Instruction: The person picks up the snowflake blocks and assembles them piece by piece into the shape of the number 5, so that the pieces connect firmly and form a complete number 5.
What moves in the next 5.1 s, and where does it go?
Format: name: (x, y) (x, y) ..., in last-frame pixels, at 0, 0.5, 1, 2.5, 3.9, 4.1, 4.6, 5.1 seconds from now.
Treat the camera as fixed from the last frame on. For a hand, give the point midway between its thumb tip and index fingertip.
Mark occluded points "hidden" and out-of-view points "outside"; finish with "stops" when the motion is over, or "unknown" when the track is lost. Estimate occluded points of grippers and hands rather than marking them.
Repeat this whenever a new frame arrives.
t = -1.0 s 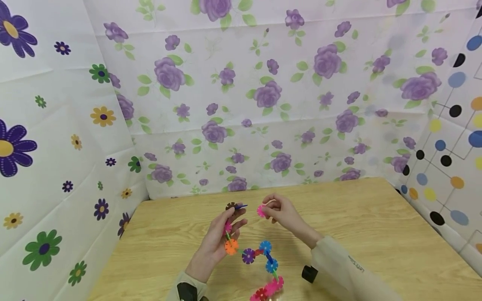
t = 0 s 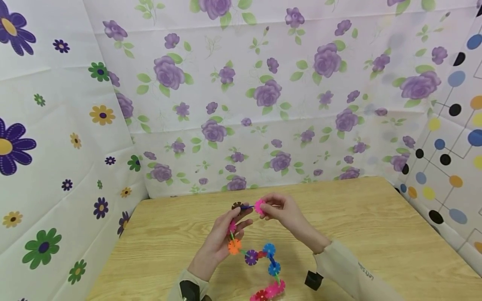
multicolored snowflake block chain: (252, 258) (253, 261) (256, 262) (262, 265) (254, 265) (253, 269) (247, 270) (245, 269)
pink snowflake block: (261, 207) (262, 210) (266, 212) (265, 207) (282, 225) (284, 227) (284, 236) (283, 233)
left hand: (242, 205) (246, 206) (252, 207) (251, 203) (249, 191) (249, 192) (252, 196) (254, 198)
right hand: (256, 203) (256, 208) (260, 209) (258, 203) (246, 221) (246, 228) stops

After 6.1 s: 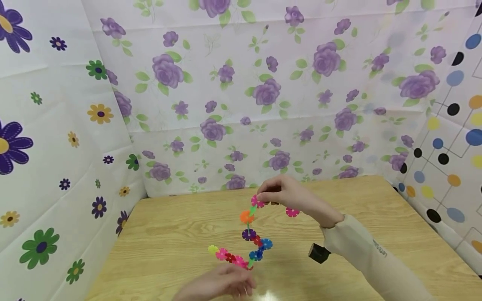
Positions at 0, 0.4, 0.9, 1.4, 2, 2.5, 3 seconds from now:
multicolored snowflake block chain: (249, 235) (253, 229) (255, 219) (249, 220) (252, 234) (259, 240) (264, 243)
pink snowflake block: (292, 211) (299, 208) (301, 217) (288, 249) (268, 284) (264, 291) (262, 292)
right hand: (254, 197) (260, 192) (273, 190) (277, 211) (277, 245) (278, 257) (282, 262)

